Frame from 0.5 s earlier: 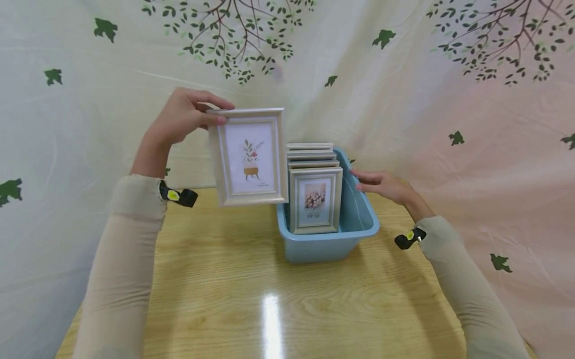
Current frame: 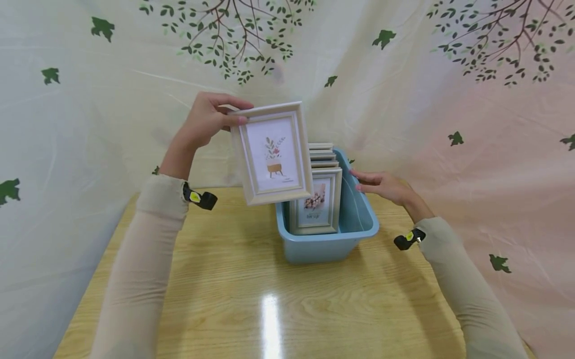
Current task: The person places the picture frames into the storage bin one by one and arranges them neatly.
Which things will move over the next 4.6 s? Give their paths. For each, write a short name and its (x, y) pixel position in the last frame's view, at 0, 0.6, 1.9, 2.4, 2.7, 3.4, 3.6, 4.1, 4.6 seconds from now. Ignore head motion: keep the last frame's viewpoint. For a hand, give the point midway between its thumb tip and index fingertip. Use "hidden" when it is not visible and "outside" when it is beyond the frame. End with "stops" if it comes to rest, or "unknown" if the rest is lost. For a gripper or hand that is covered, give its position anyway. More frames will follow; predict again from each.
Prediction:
cream picture frame with potted plant print: (272, 154) (296, 154) (319, 184) (316, 193) (314, 192) (315, 207) (314, 208) stops
left hand: (251, 114) (276, 114) (307, 144) (305, 160) (302, 165) (306, 180) (306, 181) stops

